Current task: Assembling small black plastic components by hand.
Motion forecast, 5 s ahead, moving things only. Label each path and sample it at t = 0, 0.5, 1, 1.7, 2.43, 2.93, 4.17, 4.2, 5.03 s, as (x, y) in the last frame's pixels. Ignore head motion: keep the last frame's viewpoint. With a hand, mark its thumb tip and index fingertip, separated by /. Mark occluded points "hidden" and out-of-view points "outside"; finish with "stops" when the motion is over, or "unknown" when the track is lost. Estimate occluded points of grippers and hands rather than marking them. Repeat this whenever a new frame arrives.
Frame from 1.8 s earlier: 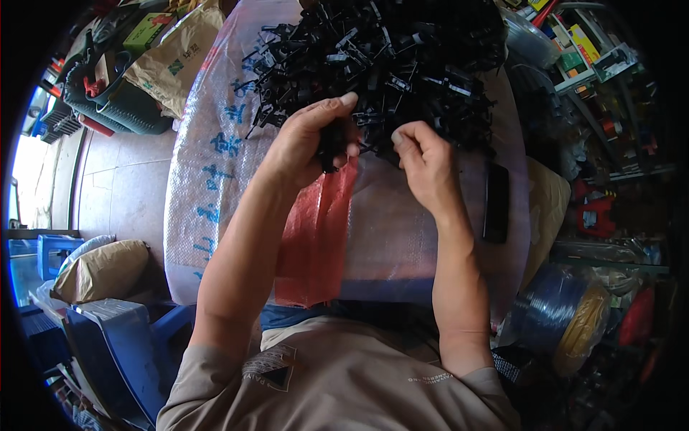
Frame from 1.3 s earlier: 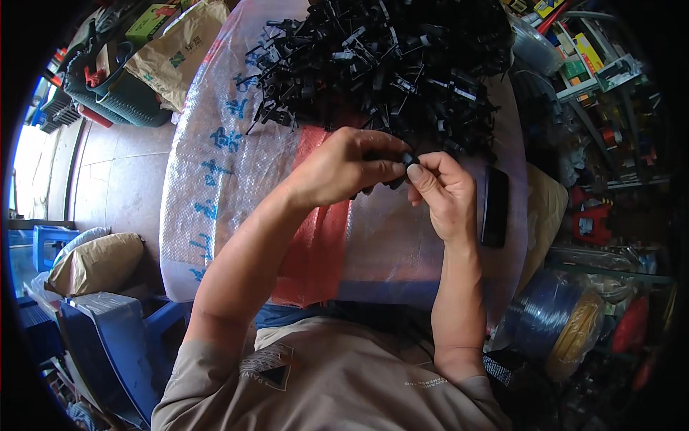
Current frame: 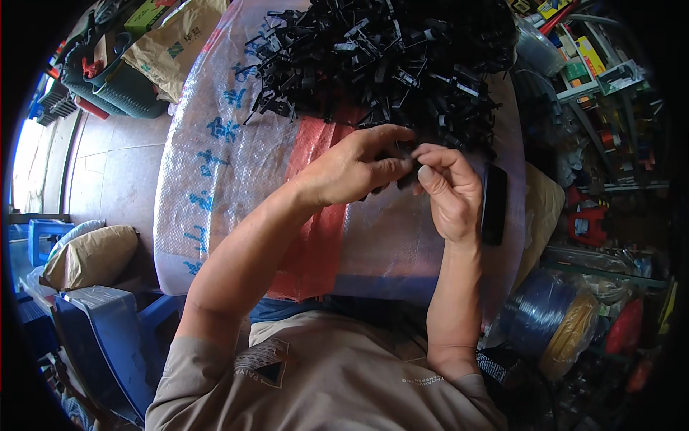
bunch of black plastic parts: (377, 185) (388, 162) (331, 124) (343, 142) (379, 151) hidden (236, 91) (211, 85) hidden
small black plastic clip: hidden hidden (413, 123) (425, 137) (414, 140) (416, 146) hidden hidden hidden
small black plastic clip: hidden hidden hidden hidden hidden hidden (404, 142) (403, 143) (420, 139)
left hand: (406, 168)/(409, 140) (405, 163)/(404, 159) (327, 85)/(353, 82) (360, 108)/(370, 102) (404, 146)/(406, 138) (407, 148)/(408, 143) (242, 49)/(267, 57) (209, 45)/(232, 49) (415, 149)/(408, 117)
right hand: (424, 169)/(423, 154) (420, 165)/(417, 157) (407, 123)/(416, 106) (450, 138)/(448, 124) (420, 151)/(417, 135) (428, 151)/(426, 138) (399, 144)/(395, 124) (402, 147)/(399, 129) (439, 140)/(431, 129)

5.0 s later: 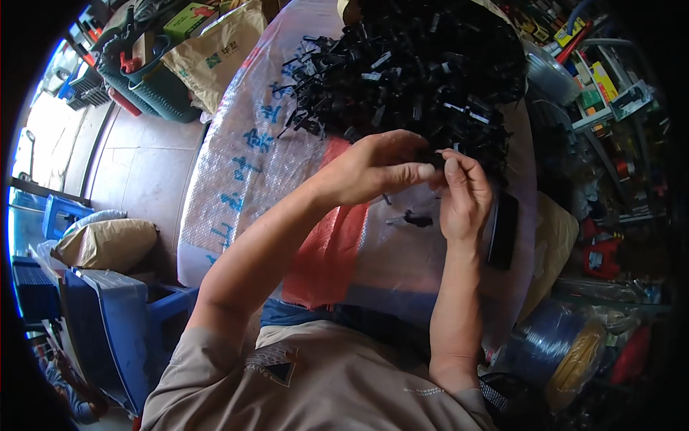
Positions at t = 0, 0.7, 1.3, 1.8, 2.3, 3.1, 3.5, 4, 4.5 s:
bunch of black plastic parts: hidden hidden hidden hidden (381, 188) hidden hidden (393, 196) hidden
small black plastic clip: (435, 162) (426, 161) (428, 165) (417, 177) hidden hidden hidden hidden hidden
small black plastic clip: (417, 220) (417, 220) (417, 220) (417, 220) (427, 194) (424, 169) (424, 167) (427, 176) (417, 193)
left hand: (429, 169)/(426, 142) (419, 169)/(421, 159) (419, 169)/(417, 164) (414, 187)/(418, 164) (409, 164)/(416, 166) (421, 178)/(423, 166) (416, 178)/(414, 175) (418, 164)/(423, 175) (412, 209)/(421, 188)
right hand: (452, 163)/(446, 153) (433, 167)/(428, 154) (435, 176)/(433, 159) (424, 184)/(420, 183) (441, 204)/(442, 195) (434, 176)/(432, 162) (433, 174)/(430, 163) (436, 180)/(432, 177) (421, 200)/(417, 198)

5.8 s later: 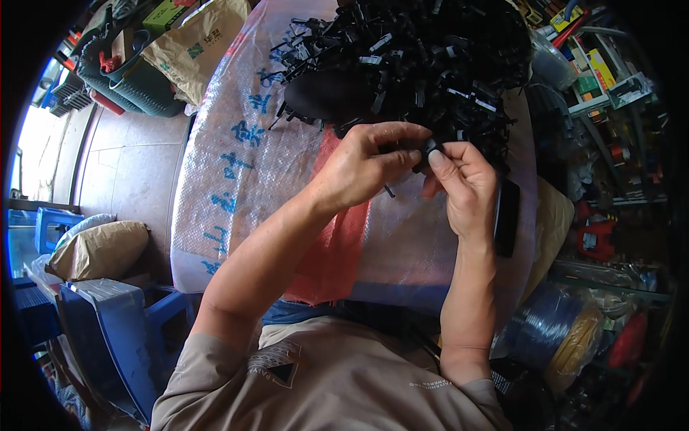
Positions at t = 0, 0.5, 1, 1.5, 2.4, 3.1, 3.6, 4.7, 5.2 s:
bunch of black plastic parts: (388, 162) (396, 157) (391, 182) (398, 154) (307, 115) (392, 155) (396, 159) (381, 146) (336, 133)
small black plastic clip: hidden hidden hidden hidden (349, 116) (431, 149) (426, 147) (402, 136) hidden
left hand: (420, 155)/(423, 137) (421, 156)/(418, 153) (418, 149)/(414, 177) (421, 156)/(425, 153) (302, 66)/(313, 70) (425, 161)/(424, 142) (420, 161)/(417, 156) (402, 149)/(406, 129) (346, 85)/(355, 91)
right hand: (434, 153)/(433, 154) (432, 160)/(429, 163) (438, 156)/(441, 147) (436, 156)/(431, 147) (357, 127)/(357, 113) (451, 152)/(449, 132) (434, 155)/(431, 142) (410, 145)/(403, 142) (396, 181)/(394, 161)

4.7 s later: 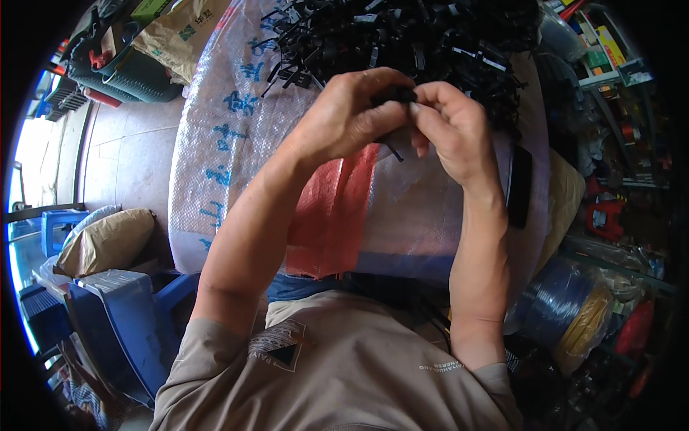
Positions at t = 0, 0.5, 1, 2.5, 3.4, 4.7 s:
bunch of black plastic parts: (382, 108) (332, 96) (384, 116) (374, 142) (349, 120) (394, 113)
small black plastic clip: hidden (391, 135) (436, 114) (421, 115) hidden hidden
small black plastic clip: hidden hidden hidden hidden (399, 117) (431, 108)
left hand: (405, 109)/(409, 90) (341, 45)/(350, 51) (430, 120)/(417, 102) (404, 107)/(418, 103) (379, 80)/(384, 82) (417, 113)/(419, 99)
right hand: (414, 106)/(407, 103) (401, 146)/(398, 125) (453, 115)/(447, 102) (442, 123)/(436, 114) (428, 117)/(412, 98) (444, 113)/(437, 93)

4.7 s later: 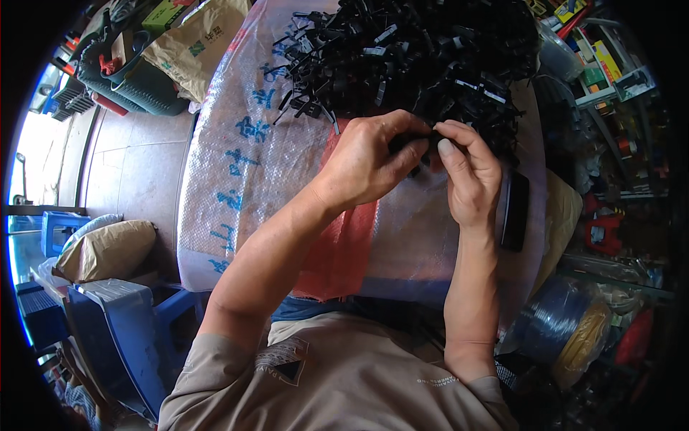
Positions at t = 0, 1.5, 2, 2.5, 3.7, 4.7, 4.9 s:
bunch of black plastic parts: (398, 145) (353, 136) hidden hidden hidden hidden hidden
small black plastic clip: hidden (424, 153) (455, 146) (458, 159) (451, 154) (413, 137) hidden
left hand: (420, 145)/(422, 131) (358, 87)/(382, 85) (213, 39)/(211, 33) (453, 166)/(455, 142) (438, 163)/(442, 155) (407, 152)/(412, 126) (385, 105)/(390, 100)
right hand: (445, 144)/(439, 126) (441, 164)/(427, 139) (457, 136)/(460, 121) (473, 137)/(468, 158) (458, 161)/(456, 150) (422, 149)/(418, 144) (413, 167)/(420, 143)

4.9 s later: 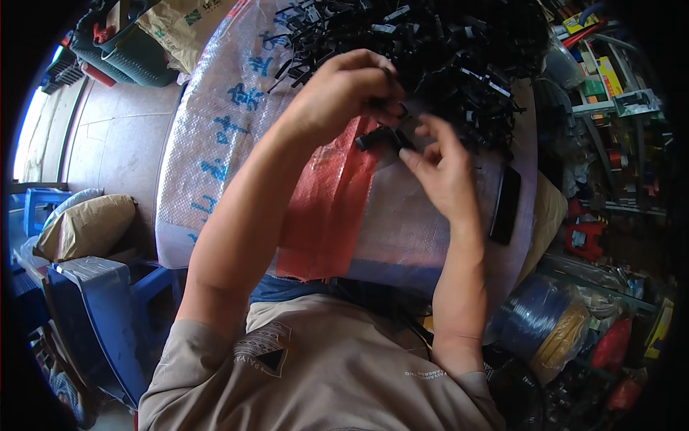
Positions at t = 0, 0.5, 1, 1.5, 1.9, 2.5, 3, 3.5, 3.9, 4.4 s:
bunch of black plastic parts: (385, 102) (403, 118) (407, 119) (411, 121) (413, 126) (384, 98) (354, 85) (411, 125) hidden hidden
small black plastic clip: (399, 141) (448, 131) (442, 131) (442, 131) (438, 126) (409, 99) hidden hidden hidden hidden
small black plastic clip: (371, 138) (371, 138) (371, 138) (371, 138) (371, 138) (371, 138) (416, 120) (448, 122) (441, 121) (437, 123)
left hand: (391, 81)/(396, 78) (442, 140)/(436, 113) (434, 138)/(435, 131) (437, 129)/(436, 130) (429, 139)/(433, 114) (407, 109)/(407, 95) (362, 49)/(369, 57) (447, 142)/(433, 107) (431, 123)/(428, 114) (432, 136)/(423, 129)
right hand: (411, 149)/(421, 126) (468, 139)/(465, 129) (450, 137)/(447, 124) (450, 142)/(447, 132) (443, 137)/(435, 132) (417, 110)/(409, 106) (422, 131)/(421, 107) (466, 131)/(463, 112) (451, 131)/(443, 112) (449, 129)/(444, 119)

